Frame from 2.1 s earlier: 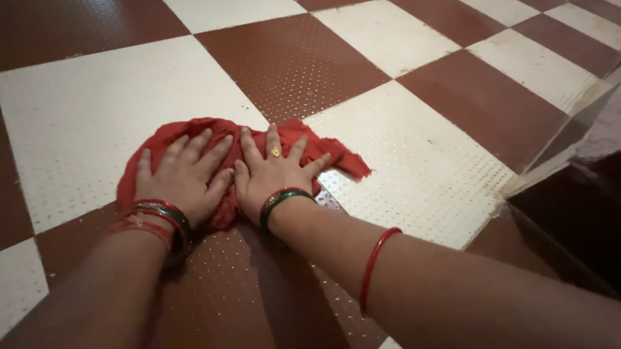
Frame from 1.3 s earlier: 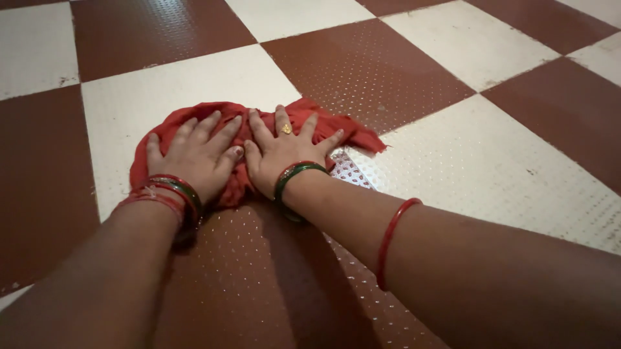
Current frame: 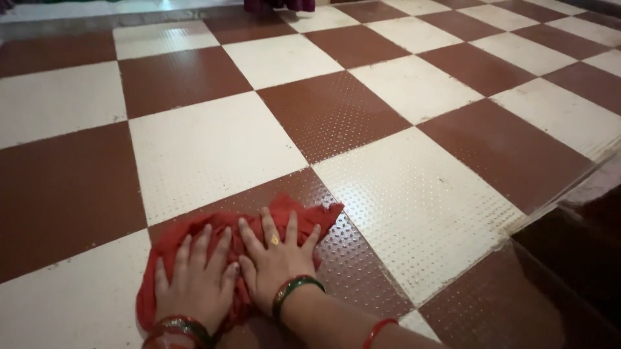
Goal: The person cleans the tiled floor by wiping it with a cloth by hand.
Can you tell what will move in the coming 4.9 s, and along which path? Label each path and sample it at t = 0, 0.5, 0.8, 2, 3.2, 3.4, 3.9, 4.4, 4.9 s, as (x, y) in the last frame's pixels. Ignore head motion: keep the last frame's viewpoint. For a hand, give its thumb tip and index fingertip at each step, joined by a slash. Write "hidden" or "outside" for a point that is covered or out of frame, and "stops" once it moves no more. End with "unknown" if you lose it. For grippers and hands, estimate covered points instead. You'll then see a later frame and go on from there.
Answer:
red cloth: (233, 252) (240, 276) (214, 190) (195, 157) (372, 171) (379, 182) (390, 213) (396, 222) (408, 261)
left hand: (234, 265)/(225, 226) (228, 275)/(203, 223) (196, 212)/(198, 187) (216, 176)/(211, 154) (383, 198)/(390, 174) (388, 219)/(396, 193) (389, 254)/(403, 224) (393, 250)/(402, 220) (417, 295)/(407, 255)
right hand: (245, 258)/(245, 217) (261, 257)/(255, 211) (255, 198)/(242, 177) (222, 172)/(216, 145) (388, 199)/(398, 174) (396, 217)/(407, 190) (399, 261)/(413, 230) (407, 257)/(420, 219) (436, 304)/(431, 253)

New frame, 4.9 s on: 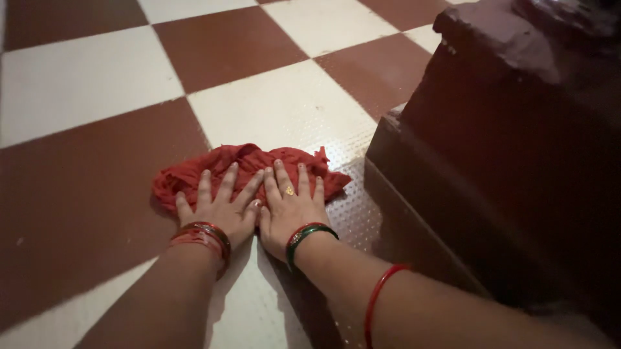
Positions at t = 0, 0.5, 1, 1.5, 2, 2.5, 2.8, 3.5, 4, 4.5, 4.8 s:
red cloth: (247, 176) (245, 220) (236, 193) (203, 282) outside outside outside outside outside hidden outside
left hand: (258, 208)/(258, 175) (262, 245)/(256, 209) (250, 213)/(246, 182) (219, 316)/(218, 269) outside outside outside outside outside unknown
right hand: (264, 212)/(271, 169) (273, 253)/(271, 204) (256, 221)/(255, 179) (231, 318)/(232, 263) outside outside outside outside outside unknown

